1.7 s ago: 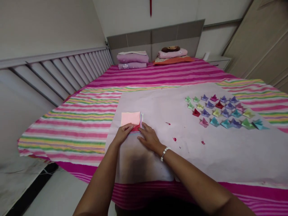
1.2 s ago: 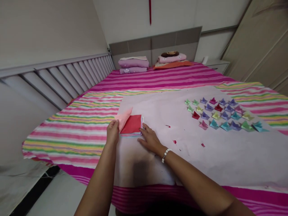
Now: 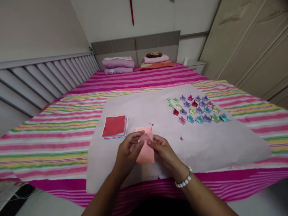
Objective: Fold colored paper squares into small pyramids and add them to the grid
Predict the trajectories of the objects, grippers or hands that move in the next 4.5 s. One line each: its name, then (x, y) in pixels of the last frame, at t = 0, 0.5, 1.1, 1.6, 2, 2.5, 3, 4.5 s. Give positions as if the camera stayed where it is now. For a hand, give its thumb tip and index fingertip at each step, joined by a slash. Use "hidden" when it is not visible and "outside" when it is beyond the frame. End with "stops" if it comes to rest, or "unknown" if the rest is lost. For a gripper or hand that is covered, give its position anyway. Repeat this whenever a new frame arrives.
light pink paper square: (145, 145) (146, 143) (145, 138) (136, 138) (140, 140) (140, 137) (145, 138) (149, 148)
left hand: (142, 141)/(142, 134) (144, 146)/(143, 137) (131, 138)/(138, 136) (140, 140)/(138, 141) (144, 143)/(146, 139) (146, 144)/(148, 141) (150, 147)/(148, 141) (145, 151)/(144, 140)
right hand: (147, 141)/(145, 138) (152, 138)/(149, 136) (157, 134)/(160, 136) (155, 144)/(156, 130) (156, 148)/(147, 147) (153, 144)/(151, 144) (150, 147)/(152, 146) (149, 148)/(148, 147)

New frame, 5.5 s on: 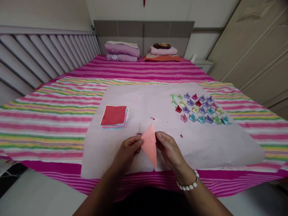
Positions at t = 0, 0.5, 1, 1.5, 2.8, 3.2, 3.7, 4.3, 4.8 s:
light pink paper square: (150, 145) (151, 145) (151, 144) (148, 147) (147, 137) (150, 138) (149, 140) stops
left hand: (145, 140)/(145, 144) (144, 140)/(144, 146) (145, 140)/(148, 141) (145, 145)/(146, 137) (148, 142)/(146, 138) (145, 143)/(142, 133) (145, 141)/(146, 135) (147, 143)/(148, 136) (146, 143)/(149, 139)
right hand: (157, 133)/(152, 141) (154, 135)/(153, 140) (150, 142)/(149, 139) (151, 143)/(147, 143) (148, 144)/(149, 145) (149, 145)/(149, 145) (147, 146)/(147, 146) (147, 146)/(148, 146) (150, 140)/(149, 148)

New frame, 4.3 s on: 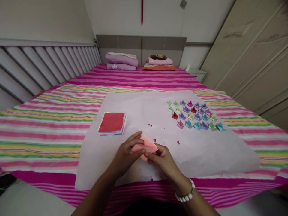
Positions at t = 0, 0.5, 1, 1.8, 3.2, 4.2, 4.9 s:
left hand: (144, 150)/(145, 143) (144, 150)/(147, 146) (139, 153)/(150, 148) (142, 149)/(138, 150) (143, 143)/(144, 145) (143, 148)/(144, 148) (145, 149)/(145, 144)
right hand: (144, 153)/(145, 153) (148, 147)/(146, 155) (154, 143)/(152, 157) (147, 148)/(150, 149) (151, 146)/(153, 149) (154, 143)/(149, 150) (147, 150)/(148, 150)

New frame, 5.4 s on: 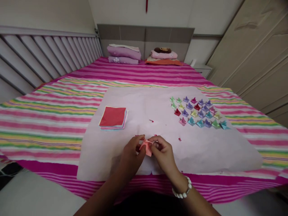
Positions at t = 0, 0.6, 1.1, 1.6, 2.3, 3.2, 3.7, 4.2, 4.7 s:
light pink paper square: (147, 147) (147, 140) (146, 141) (144, 144) (146, 141) (147, 141) (147, 145) stops
left hand: (144, 146)/(146, 137) (147, 145)/(150, 143) (149, 143)/(149, 140) (144, 135)/(142, 145) (144, 143)/(140, 139) (147, 146)/(148, 144) (147, 147)/(149, 145) (146, 147)/(147, 145) (147, 148)/(147, 148)
right hand: (150, 143)/(148, 143) (154, 140)/(149, 141) (144, 147)/(147, 150) (142, 149)/(144, 158) (146, 146)/(147, 155) (150, 146)/(153, 131) (149, 147)/(150, 142) (151, 148)/(149, 146) (153, 149)/(151, 150)

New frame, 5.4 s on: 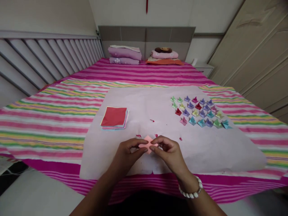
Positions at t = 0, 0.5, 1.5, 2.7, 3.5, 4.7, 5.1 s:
left hand: (147, 148)/(148, 143) (145, 146)/(149, 142) (149, 144)/(150, 145) (145, 142)/(149, 139) (149, 140)/(153, 140) (149, 140)/(150, 137) (150, 141)/(148, 140)
right hand: (150, 147)/(152, 144) (151, 145)/(147, 141) (151, 142)/(151, 143) (149, 145)/(150, 144) (151, 140)/(149, 139) (148, 144)/(147, 146) (148, 146)/(148, 146)

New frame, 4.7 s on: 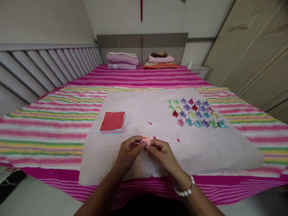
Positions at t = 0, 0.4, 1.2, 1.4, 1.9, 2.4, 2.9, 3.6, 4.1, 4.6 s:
light pink paper square: (146, 142) (145, 142) (144, 144) (144, 146) (146, 146) (147, 142) (147, 146) (146, 150) (146, 149) (147, 145)
left hand: (146, 142)/(147, 139) (147, 143)/(146, 143) (143, 140)/(144, 140) (144, 140)/(143, 147) (145, 140)/(143, 150) (147, 141)/(146, 140) (146, 145)/(144, 143) (148, 147)/(146, 149) (145, 146)/(144, 146) (148, 147)/(146, 150)
right hand: (145, 146)/(145, 149) (145, 148)/(145, 148) (143, 148)/(144, 152) (142, 149)/(142, 153) (141, 148)/(143, 155) (146, 145)/(143, 152) (149, 148)/(150, 142) (147, 150)/(148, 148) (148, 146)/(146, 145) (151, 147)/(150, 147)

